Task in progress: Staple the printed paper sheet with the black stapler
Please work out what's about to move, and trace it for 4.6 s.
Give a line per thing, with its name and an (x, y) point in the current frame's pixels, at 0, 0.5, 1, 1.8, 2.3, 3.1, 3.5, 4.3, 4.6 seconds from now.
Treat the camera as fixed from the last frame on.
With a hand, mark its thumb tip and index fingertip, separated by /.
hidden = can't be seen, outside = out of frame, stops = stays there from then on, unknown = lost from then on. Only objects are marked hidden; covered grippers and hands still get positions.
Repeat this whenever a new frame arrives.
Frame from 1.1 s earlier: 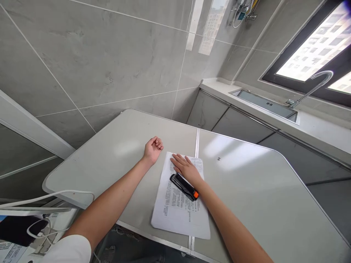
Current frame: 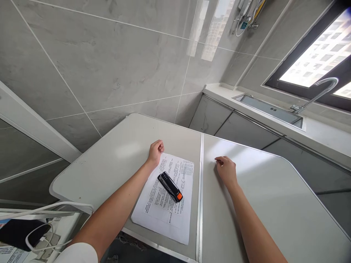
printed paper sheet: (166, 197) (166, 197) (166, 197) (166, 197) (166, 197) (171, 192) (187, 198) (204, 199) (206, 200)
black stapler with orange button: (171, 187) (171, 187) (171, 187) (171, 187) (171, 187) (171, 187) (187, 191) (200, 191) (199, 188)
small strip of staples: (212, 161) (191, 153) (172, 147) stops
left hand: (163, 141)/(160, 147) (162, 140)/(158, 147) (161, 141)/(158, 147) (168, 143)/(165, 150) (177, 159)/(179, 156) (179, 154)/(180, 155) (178, 153)/(180, 153) (185, 174)/(191, 172) (184, 177)/(189, 173)
right hand: (218, 161)/(213, 160) (171, 147)/(166, 148) (205, 156)/(201, 155) (246, 167)/(246, 166) (225, 168)/(221, 168) (194, 195)/(192, 193) (207, 199)/(205, 198) (215, 185)/(219, 187) (201, 198)/(204, 192)

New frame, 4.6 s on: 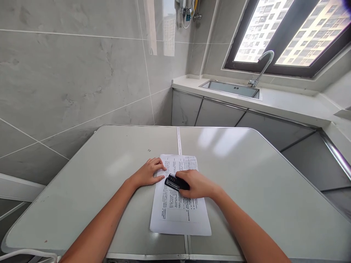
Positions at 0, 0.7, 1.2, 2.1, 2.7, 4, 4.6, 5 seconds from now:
black stapler with orange button: (179, 183) (177, 174) (177, 174) (174, 173) (176, 168) (176, 174) stops
left hand: (164, 177)/(168, 172) (166, 180)/(163, 173) (166, 180)/(163, 174) (166, 183)/(164, 173) (158, 155)/(167, 157) (167, 175)/(167, 166) (147, 154)/(150, 149) (150, 157)/(154, 156)
right hand: (181, 193)/(182, 186) (181, 178)/(177, 164) (190, 175)/(203, 171) (176, 180)/(174, 175) (178, 172)/(168, 170) (172, 177)/(167, 178) (202, 152)/(198, 152) (205, 153)/(202, 154)

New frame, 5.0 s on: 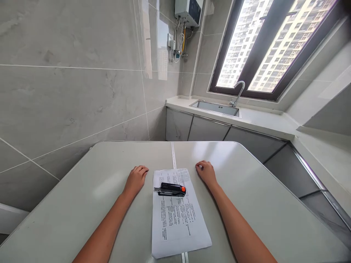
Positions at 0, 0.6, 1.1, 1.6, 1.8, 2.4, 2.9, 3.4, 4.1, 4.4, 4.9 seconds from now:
black stapler with orange button: (172, 190) (172, 190) (171, 190) (172, 190) (172, 189) (172, 189) (171, 190) (171, 189) (170, 188) (192, 167) (199, 175)
left hand: (146, 172)/(150, 170) (149, 169)/(152, 173) (154, 173)/(157, 170) (155, 174)/(157, 170) (154, 175)/(155, 172) (158, 190)/(163, 189) (158, 192)/(162, 187) (154, 187)/(157, 192) (159, 185)/(159, 180) (165, 187)/(169, 179) (165, 192)/(167, 179)
right hand: (198, 166)/(195, 167) (186, 171)/(183, 171) (173, 194)/(168, 185) (173, 193)/(168, 185) (174, 193)/(168, 185) (174, 193)/(168, 186) (174, 193)/(168, 186) (174, 193)/(169, 186) (172, 191)/(169, 183) (193, 169)/(192, 164) (198, 178)/(194, 173)

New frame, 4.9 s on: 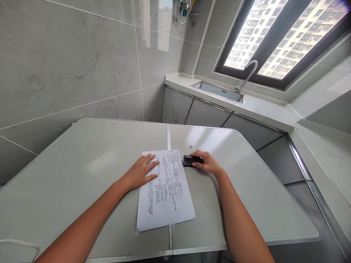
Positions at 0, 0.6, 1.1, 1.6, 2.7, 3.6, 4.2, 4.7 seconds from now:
printed paper sheet: (163, 188) (162, 188) (162, 188) (162, 189) (160, 190) (192, 187) stops
black stapler with orange button: (194, 160) (190, 159) (191, 160) (188, 160) (153, 183) (189, 183) stops
right hand: (192, 163)/(189, 158) (189, 160)/(182, 154) (190, 160)/(182, 155) (192, 162)/(179, 157) (157, 189)/(155, 183) (198, 152)/(198, 157) (205, 146)/(205, 151) (186, 152)/(185, 145)

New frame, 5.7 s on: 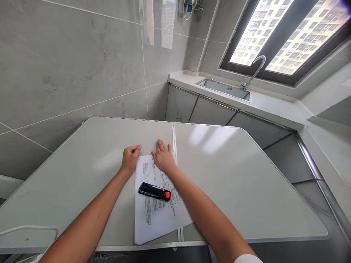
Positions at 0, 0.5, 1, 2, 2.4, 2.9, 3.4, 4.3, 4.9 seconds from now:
printed paper sheet: (160, 197) (139, 189) (141, 189) (163, 189) (177, 178) stops
black stapler with orange button: (155, 192) (134, 184) (136, 186) (157, 186) (157, 186) (159, 183) (164, 177) (173, 171) (174, 171)
left hand: (142, 146)/(134, 156) (128, 142)/(125, 152) (139, 147)/(132, 156) (150, 153)/(141, 162) (156, 160)/(159, 160) (157, 162)/(160, 162) (159, 163)/(165, 160) (162, 177)/(161, 172) (163, 178)/(159, 172)
right hand: (152, 152)/(156, 142) (141, 148)/(141, 138) (156, 161)/(156, 152) (180, 182)/(178, 166) (160, 191)/(160, 176) (165, 186)/(163, 184) (168, 179)/(166, 175) (182, 170)/(181, 167) (186, 172)/(197, 167)

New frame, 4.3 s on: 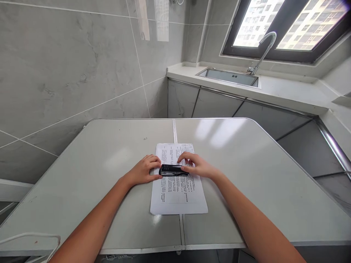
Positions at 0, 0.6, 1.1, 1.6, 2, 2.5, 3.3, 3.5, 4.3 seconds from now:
black stapler with orange button: (174, 170) (175, 170) (175, 170) (178, 162) (170, 166) (173, 163) (173, 167) (172, 169) (176, 168)
left hand: (162, 177)/(161, 172) (163, 178)/(159, 172) (163, 178)/(159, 172) (145, 148)/(157, 152) (152, 151)/(165, 157) (156, 157)/(164, 155) (155, 158)/(155, 152) (157, 165)/(159, 157) (146, 152)/(148, 146)
right hand: (182, 169)/(181, 166) (186, 171)/(198, 166) (175, 174)/(175, 166) (182, 165)/(175, 157) (174, 171)/(164, 170) (177, 167)/(166, 166) (170, 175)/(165, 167) (164, 180)/(154, 172) (197, 148)/(195, 142)

